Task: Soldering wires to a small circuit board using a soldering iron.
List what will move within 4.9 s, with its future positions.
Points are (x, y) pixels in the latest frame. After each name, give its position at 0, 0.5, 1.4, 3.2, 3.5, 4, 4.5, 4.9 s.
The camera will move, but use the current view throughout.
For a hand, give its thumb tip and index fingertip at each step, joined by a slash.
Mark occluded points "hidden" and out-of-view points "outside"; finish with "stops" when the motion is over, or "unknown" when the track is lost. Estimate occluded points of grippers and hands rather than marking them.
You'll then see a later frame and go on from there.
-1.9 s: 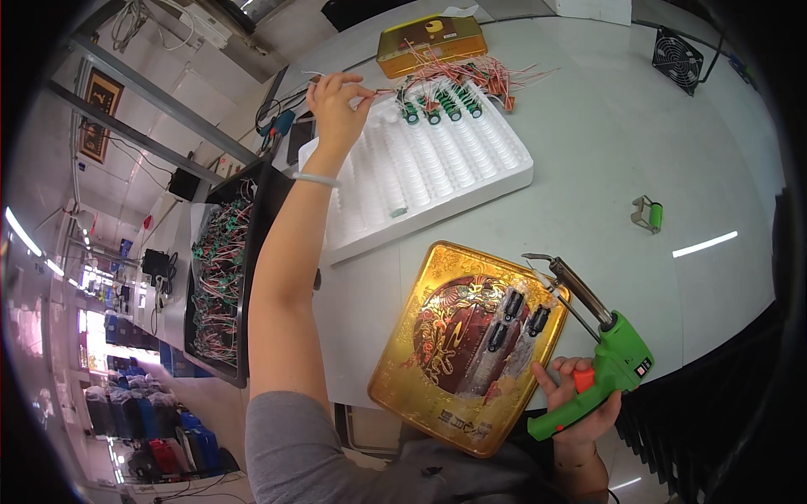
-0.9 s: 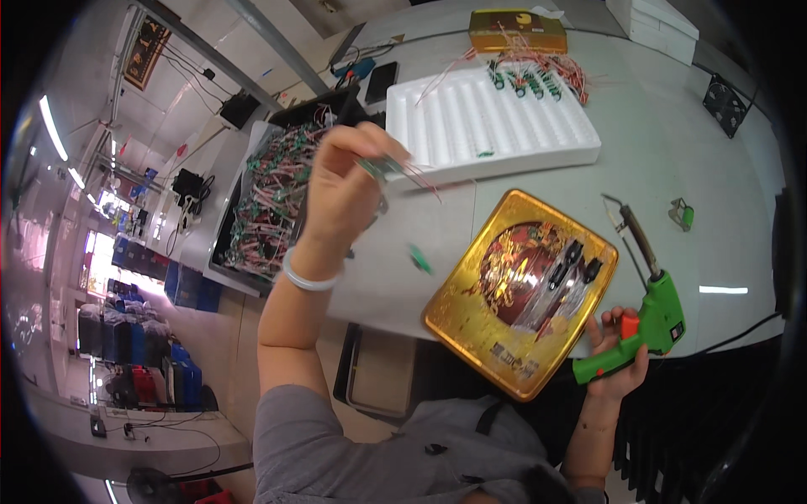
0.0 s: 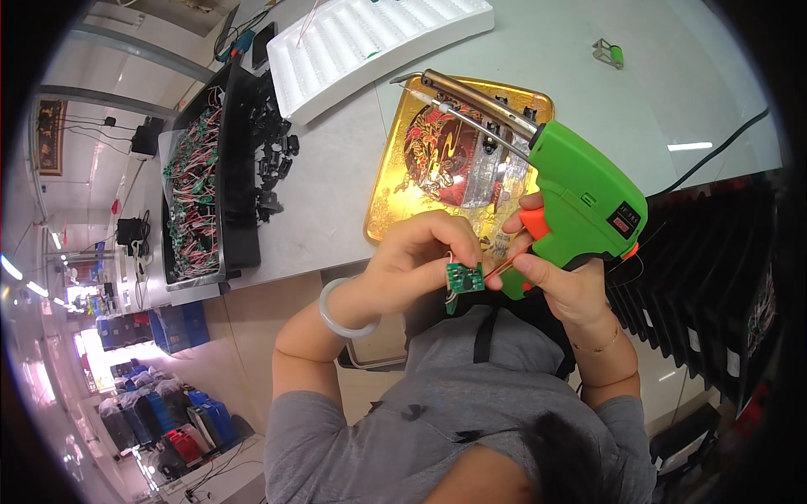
green soldering gun: (580, 189) (578, 195) (610, 178) (634, 210) (632, 207) (630, 207) (640, 211) (652, 207)
gold decorated tin: (456, 170) (456, 170) (462, 187) (469, 188) stops
small green circuit board with wires: (464, 277) (456, 284) (437, 124) (466, 170) stops
left hand: (461, 268)/(470, 263) (491, 264)/(481, 269) (462, 141)/(464, 147) (480, 162)/(476, 161) stops
right hand: (517, 262)/(520, 202) (506, 267)/(516, 202) (594, 228)/(574, 187) (637, 245)/(607, 243) (635, 247)/(609, 234) (635, 240)/(608, 244) (646, 250)/(610, 237) (669, 249)/(620, 220)

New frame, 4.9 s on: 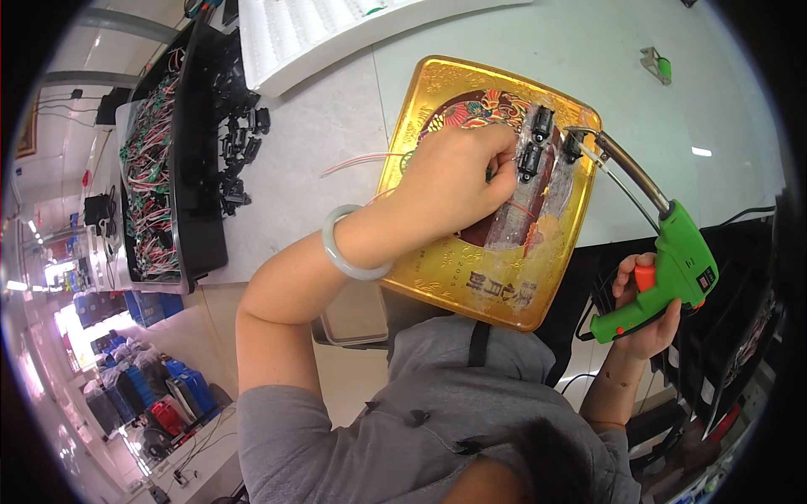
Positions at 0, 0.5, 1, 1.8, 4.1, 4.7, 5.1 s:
green soldering gun: (680, 256) (681, 233) (671, 218) (667, 264) (648, 261) (650, 182) (639, 174)
left hand: (507, 168)/(500, 161) (525, 164)/(526, 155) (528, 179)/(527, 169) (482, 192)/(482, 188) (484, 190)/(477, 189) (486, 191)/(477, 194) (488, 194)/(480, 187)
right hand: (685, 305)/(644, 259) (680, 270)/(645, 230) (675, 249)/(634, 196) (658, 319)/(624, 252) (658, 304)/(615, 292) (668, 235)/(607, 194) (656, 217)/(598, 183)

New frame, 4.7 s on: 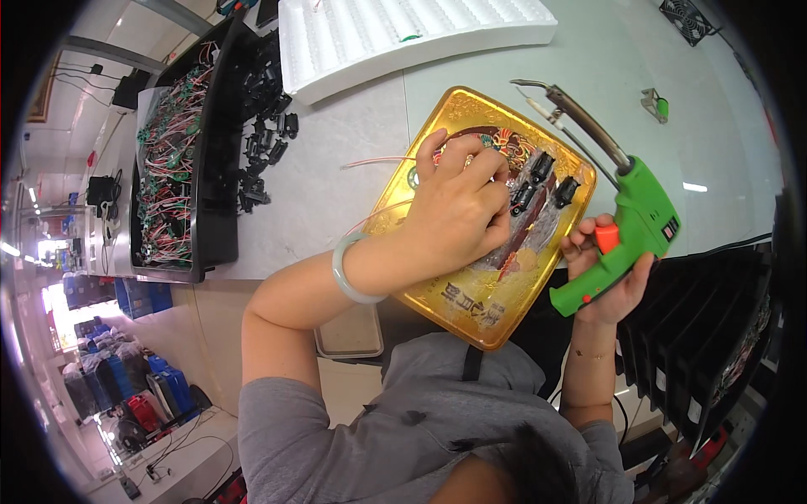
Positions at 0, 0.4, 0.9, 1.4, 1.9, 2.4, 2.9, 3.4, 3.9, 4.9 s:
green soldering gun: (642, 209) (632, 202) (632, 199) (633, 199) (632, 199) (636, 200) (626, 211) (627, 213) (637, 210) (649, 233)
small green circuit board with wires: hidden hidden (489, 158) (78, 139) (146, 161) hidden hidden hidden hidden hidden
small green circuit board with wires: hidden hidden hidden hidden hidden hidden outside outside (243, 54) hidden
black plastic connector: (522, 197) (522, 197) (505, 189) hidden hidden hidden hidden hidden hidden hidden
left hand: (497, 211)/(490, 213) (499, 214)/(493, 207) (484, 171)/(485, 162) (72, 144)/(78, 131) (151, 164)/(142, 157) (207, 170)/(210, 153) outside outside (251, 40)/(249, 16) (542, 350)/(530, 328)
right hand: (656, 257)/(603, 219) (646, 241)/(596, 209) (639, 237)/(596, 206) (640, 234)/(599, 204) (639, 233)/(598, 204) (640, 235)/(600, 206) (633, 246)/(595, 219) (631, 250)/(590, 221) (634, 246)/(597, 208) (564, 289)/(578, 218)

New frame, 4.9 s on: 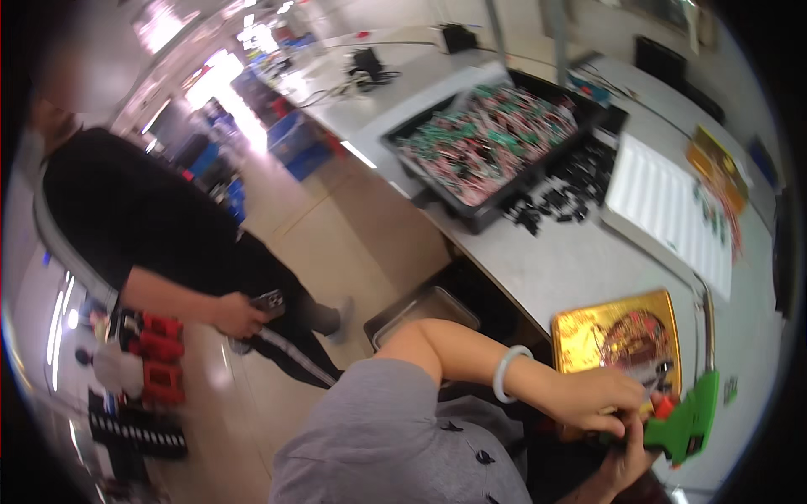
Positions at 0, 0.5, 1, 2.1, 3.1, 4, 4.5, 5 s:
green soldering gun: (692, 420) (712, 448) (682, 444) (680, 432) (648, 479) stops
gold decorated tin: (618, 354) (618, 354) (618, 354) (605, 364) (592, 366) stops
left hand: (618, 437)/(620, 422) (646, 395)/(651, 384) (646, 314)/(642, 313) (647, 366)/(640, 363) (631, 375)/(627, 368) stops
right hand: (637, 423)/(667, 394) (677, 442)/(697, 421) (661, 444)/(677, 418) (656, 444)/(665, 414) (627, 500)/(627, 473) (630, 492)/(621, 473) (630, 491)/(618, 474) (629, 490)/(616, 478)

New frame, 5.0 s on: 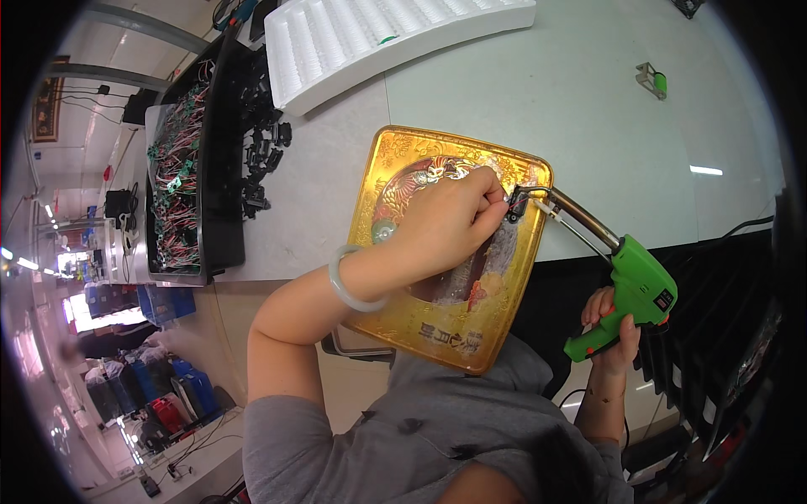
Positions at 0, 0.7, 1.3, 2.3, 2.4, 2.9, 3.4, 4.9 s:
green soldering gun: (641, 280) (656, 284) (653, 269) (661, 100) (657, 97) (669, 105) (657, 113) (681, 177)
left hand: (499, 212)/(489, 206) (503, 205)/(491, 204) (511, 201)/(502, 197) (359, 162)/(332, 111) (172, 185)/(150, 155) unknown
right hand: (633, 317)/(606, 307) (648, 326)/(617, 303) (653, 300)/(631, 272) (678, 199)/(654, 192) (674, 174)/(649, 164) (679, 206)/(660, 192) (677, 212)/(666, 212) (666, 201)/(639, 171)

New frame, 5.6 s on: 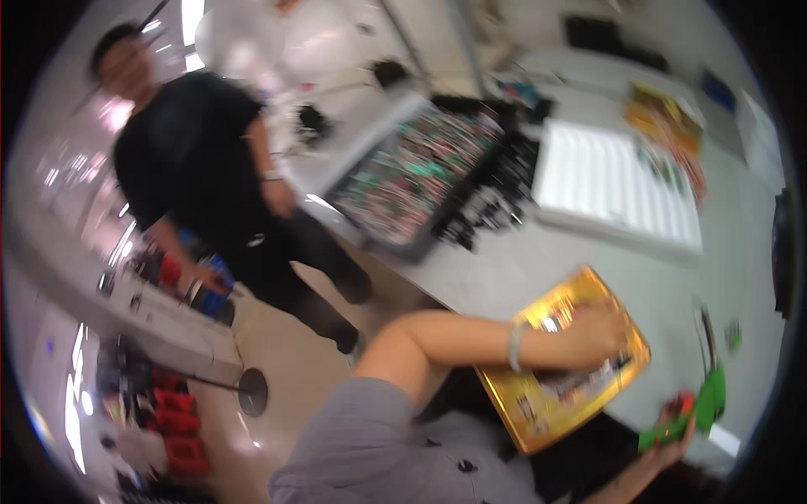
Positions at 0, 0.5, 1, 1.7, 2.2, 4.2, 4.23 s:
green soldering gun: (706, 401) (719, 350) (700, 408) (657, 458) (658, 452) (671, 440) (674, 433)
left hand: (605, 353)/(609, 346) (623, 338)/(617, 334) (602, 358)/(607, 357) stops
right hand: (693, 418)/(689, 395) (692, 413)/(688, 401) (683, 433)/(679, 403) (648, 487)/(632, 458) (651, 480)/(629, 459) (661, 470)/(649, 432) (666, 465)/(656, 425)

